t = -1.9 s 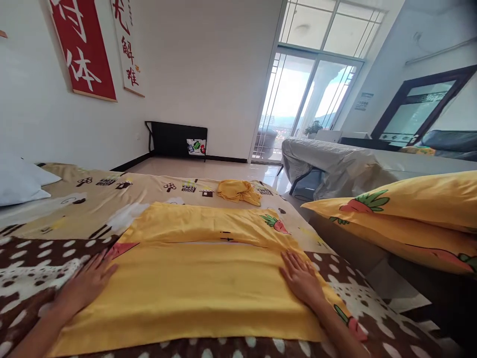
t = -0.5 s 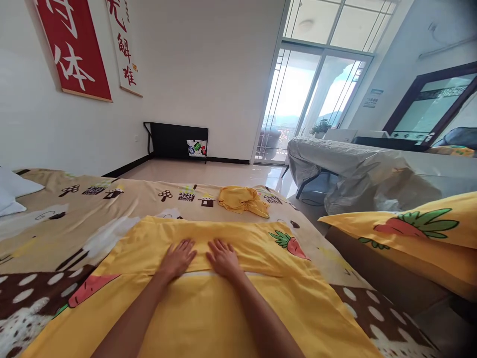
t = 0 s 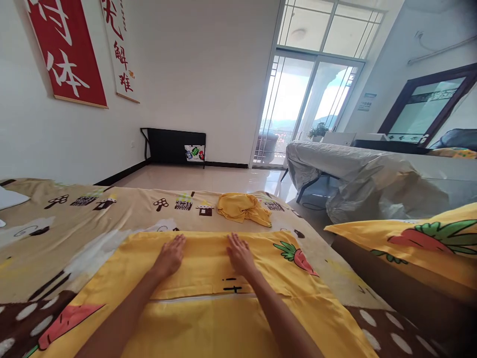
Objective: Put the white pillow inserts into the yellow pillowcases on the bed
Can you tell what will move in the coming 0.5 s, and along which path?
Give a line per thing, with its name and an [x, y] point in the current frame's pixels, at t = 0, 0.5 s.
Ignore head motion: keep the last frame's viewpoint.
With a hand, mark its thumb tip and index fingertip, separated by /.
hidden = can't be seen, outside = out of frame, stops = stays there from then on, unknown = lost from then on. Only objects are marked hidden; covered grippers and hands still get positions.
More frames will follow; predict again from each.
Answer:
yellow pillowcase with carrot print: [209, 303] [208, 288]
left hand: [178, 253]/[183, 241] [136, 250]/[140, 237]
right hand: [231, 250]/[230, 239] [272, 247]/[276, 237]

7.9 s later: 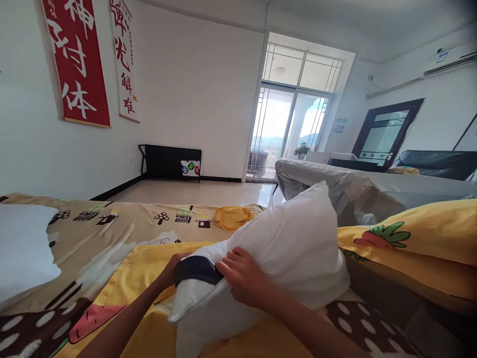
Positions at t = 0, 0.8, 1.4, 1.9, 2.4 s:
yellow pillowcase with carrot print: [151, 289] [148, 292] [151, 292] [151, 292] [200, 299]
white pillow insert with dark label: [272, 259] [303, 272] [290, 254] [288, 253] [309, 239]
right hand: [230, 275]/[220, 273] [219, 301]/[211, 286] [229, 260]/[222, 253] [235, 276]/[233, 246] [270, 221]/[264, 220]

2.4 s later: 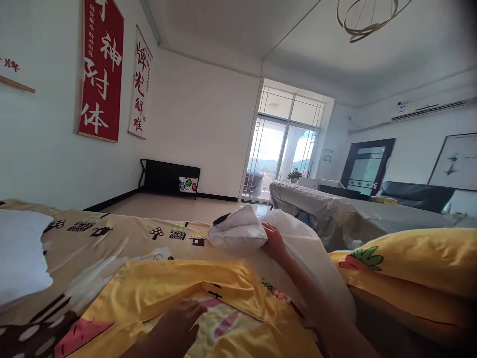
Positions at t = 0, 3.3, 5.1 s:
yellow pillowcase with carrot print: [194, 308] outside [154, 344]
white pillow insert with dark label: [294, 257] [275, 298] [267, 318]
left hand: [195, 325]/[208, 308] [160, 327]/[154, 335] [182, 291]/[185, 288]
right hand: [261, 239]/[256, 237] [173, 339]/[164, 338] [209, 277]/[204, 274]

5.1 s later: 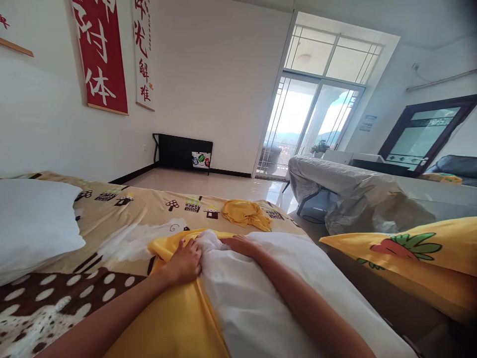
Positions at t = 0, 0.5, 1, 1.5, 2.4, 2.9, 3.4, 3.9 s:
yellow pillowcase with carrot print: [171, 308] [172, 310] [175, 299] [174, 302] [174, 308] [177, 300] [176, 327] [187, 281]
white pillow insert with dark label: [283, 293] [283, 285] [279, 290] [284, 294] [285, 308] [298, 311] [303, 305] [284, 289]
left hand: [197, 262]/[199, 259] [216, 230]/[218, 228] [208, 241]/[213, 240] [222, 240]/[222, 241] [173, 251]/[157, 264] [173, 205]/[171, 207] [157, 302]/[161, 299] [136, 240]/[145, 241]
right hand: [223, 250]/[218, 247] [205, 270]/[203, 269] [225, 254]/[218, 248] [242, 263]/[240, 258] [261, 264]/[254, 246] [239, 297]/[233, 269] [232, 333]/[227, 328] [212, 288]/[209, 266]

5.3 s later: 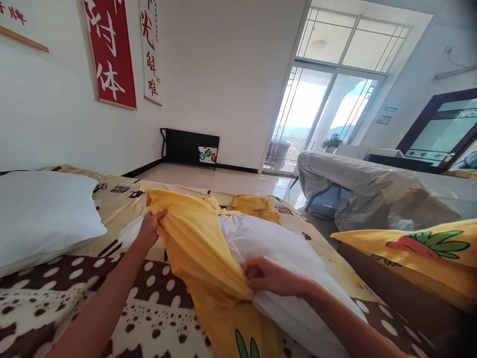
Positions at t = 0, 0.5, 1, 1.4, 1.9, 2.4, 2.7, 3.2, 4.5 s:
yellow pillowcase with carrot print: [205, 264] [195, 254] [191, 251] [191, 252] [174, 261] [183, 254] [184, 263] [184, 260] [191, 260]
left hand: [170, 210]/[168, 205] [164, 237]/[169, 221] [159, 217]/[155, 233] [147, 238]/[145, 257] [158, 225]/[157, 220] unknown
right hand: [250, 286]/[248, 284] [182, 204]/[173, 205] [180, 201]/[181, 203] [182, 197]/[187, 199] [163, 229]/[173, 228] [173, 275]/[172, 276] [179, 221]/[178, 222] [175, 214]/[178, 217] [183, 209]/[191, 212]

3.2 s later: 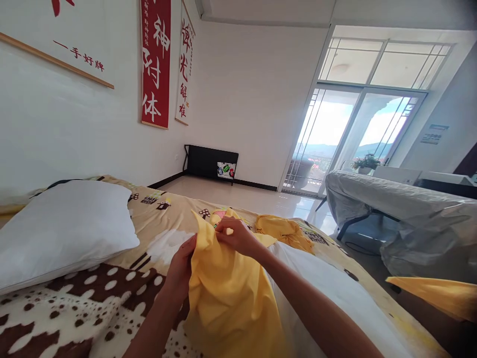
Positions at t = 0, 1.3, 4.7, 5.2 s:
yellow pillowcase with carrot print: [227, 293] [234, 294] [234, 311] [209, 281]
white pillow insert with dark label: [328, 298] [328, 298] [328, 298] [335, 338]
left hand: [204, 238]/[209, 240] [198, 239]/[193, 253] [164, 232]/[165, 230] [168, 228]/[172, 223]
right hand: [213, 236]/[216, 240] [222, 232]/[229, 235] [291, 329]/[291, 330] [230, 311]/[227, 296]

